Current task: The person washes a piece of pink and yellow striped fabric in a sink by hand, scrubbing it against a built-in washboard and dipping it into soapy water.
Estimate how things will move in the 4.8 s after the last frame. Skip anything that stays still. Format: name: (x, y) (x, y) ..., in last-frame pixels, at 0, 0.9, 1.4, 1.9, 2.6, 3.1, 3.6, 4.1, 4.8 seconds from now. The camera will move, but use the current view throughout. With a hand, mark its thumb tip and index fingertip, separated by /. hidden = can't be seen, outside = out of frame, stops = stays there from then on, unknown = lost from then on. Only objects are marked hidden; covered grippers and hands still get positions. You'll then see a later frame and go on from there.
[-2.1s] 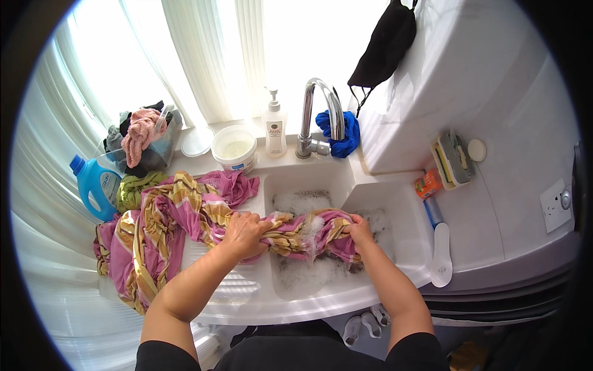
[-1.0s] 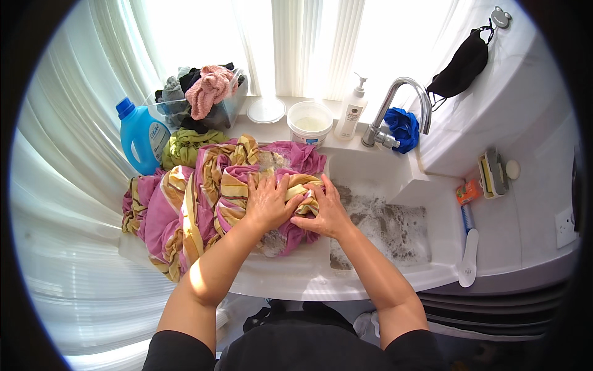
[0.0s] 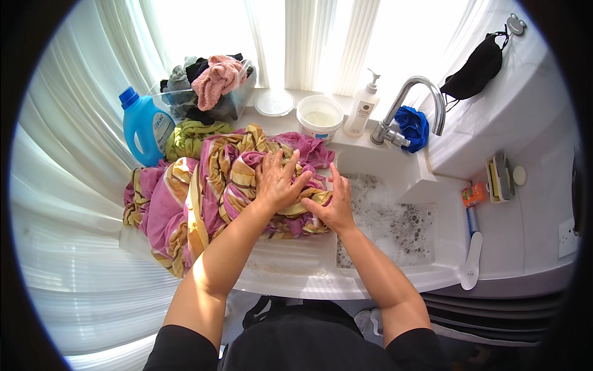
left hand: (306, 180)/(296, 154) (306, 219)/(293, 215) (306, 233)/(295, 218) (306, 219)/(292, 214) (306, 224)/(295, 217) (307, 243)/(302, 224) (303, 216)/(296, 207) (299, 199)/(293, 181) (305, 219)/(300, 210)
right hand: (302, 210)/(323, 171) (296, 244)/(301, 217) (301, 255)/(309, 227) (301, 238)/(310, 215) (298, 243)/(306, 220) (303, 257)/(308, 233) (304, 228)/(313, 215) (298, 206)/(301, 184) (292, 251)/(301, 214)

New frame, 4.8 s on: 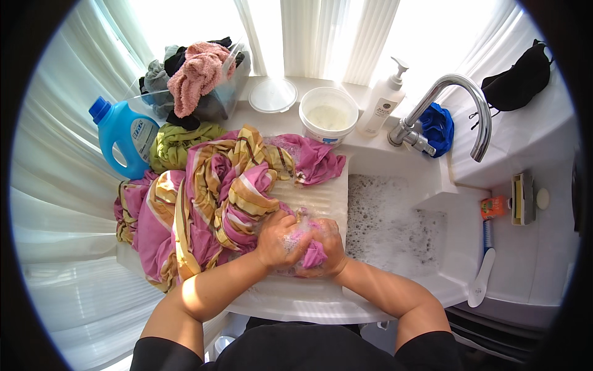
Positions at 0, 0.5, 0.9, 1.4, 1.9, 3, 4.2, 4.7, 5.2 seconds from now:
pink and yellow striped fabric: (218, 202) (218, 204) (251, 210) (268, 199) (256, 208) (270, 207) (214, 220) (220, 219) (216, 225)
left hand: (308, 240)/(302, 229) (312, 211)/(297, 217) (301, 227)/(292, 195) (304, 219)/(323, 180) (324, 267)/(317, 258) (339, 229)/(348, 184) (304, 246)/(294, 216) (298, 267)/(282, 257) (292, 255)/(287, 235)
right hand: (293, 271)/(304, 231) (297, 240)/(304, 213) (431, 215)/(414, 205) (399, 238)/(422, 208) (376, 264)/(370, 245) (401, 226)/(401, 205) (298, 274)/(298, 243) (296, 280)/(302, 250) (294, 284)/(301, 247)

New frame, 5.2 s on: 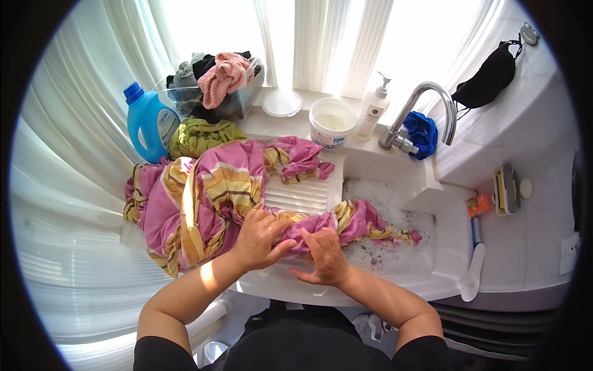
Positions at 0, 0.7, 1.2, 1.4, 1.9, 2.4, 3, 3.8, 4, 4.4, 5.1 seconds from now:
pink and yellow striped fabric: (224, 202) (221, 201) (225, 199) (219, 192) (223, 195) (226, 197) (228, 192) (228, 190) (229, 191) (226, 192) (271, 216)
left hand: (291, 234)/(287, 215) (296, 234)/(290, 223) (295, 253)/(286, 239) (300, 178)/(290, 184) (299, 211)/(286, 214) (303, 239)/(294, 226) (292, 220)/(283, 219) (307, 230)/(295, 223) (307, 223)/(297, 221) (310, 218)/(301, 200) (273, 212)/(258, 194)
right hand: (291, 266)/(299, 225) (293, 241)/(297, 225) (300, 264)/(300, 240) (304, 195)/(310, 188) (295, 233)/(302, 214) (298, 249)/(304, 228) (295, 226)/(300, 220) (297, 245)/(309, 226) (299, 238)/(312, 228) (306, 227)/(322, 219) (409, 242)/(418, 235)

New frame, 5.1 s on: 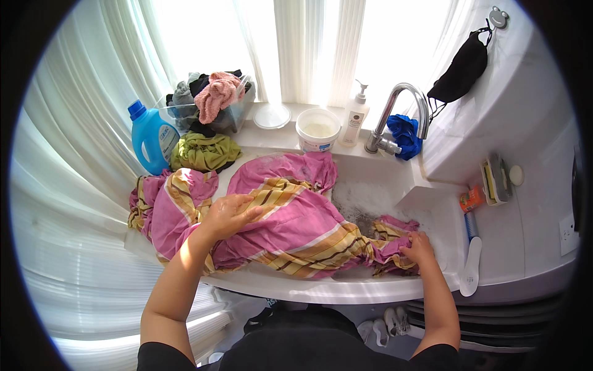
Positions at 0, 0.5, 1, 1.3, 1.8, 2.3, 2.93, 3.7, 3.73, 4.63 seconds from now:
pink and yellow striped fabric: (264, 221) (269, 227) (288, 230) (291, 234) (285, 238) (286, 234) (259, 216) (251, 218) (252, 219) (251, 231)
left hand: (264, 215)/(251, 200) (300, 184)/(297, 180) (316, 224)/(301, 181) (309, 235)/(294, 200) (311, 238)/(297, 205) (339, 225)/(330, 181) (228, 194)/(220, 185) (279, 181)/(264, 173) (281, 189)/(266, 183) (276, 245)/(264, 229)
right hand: (401, 242)/(410, 234) (323, 178)/(331, 181) (418, 177)/(422, 183) (363, 215)/(375, 197) (344, 218)/(349, 212) (357, 204)/(355, 196) (299, 206)/(302, 180) (283, 190)/(297, 179) (279, 198)/(292, 181) (272, 255)/(280, 228)

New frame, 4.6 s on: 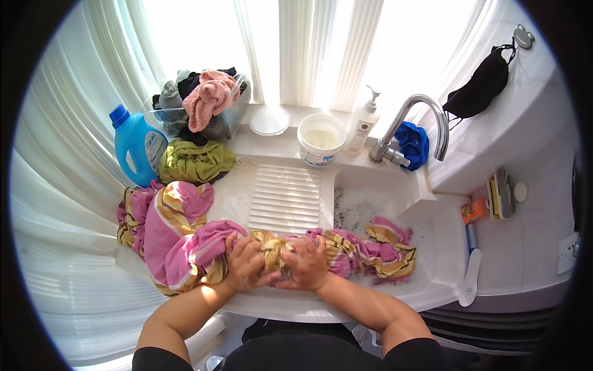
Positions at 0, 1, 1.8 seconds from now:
pink and yellow striped fabric: (250, 249) (243, 238) (242, 238)
left hand: (277, 264)/(264, 247) (279, 255)/(272, 243) (275, 248)/(264, 240)
right hand: (273, 273)/(281, 245) (288, 259)/(302, 232) (285, 240)/(289, 231)

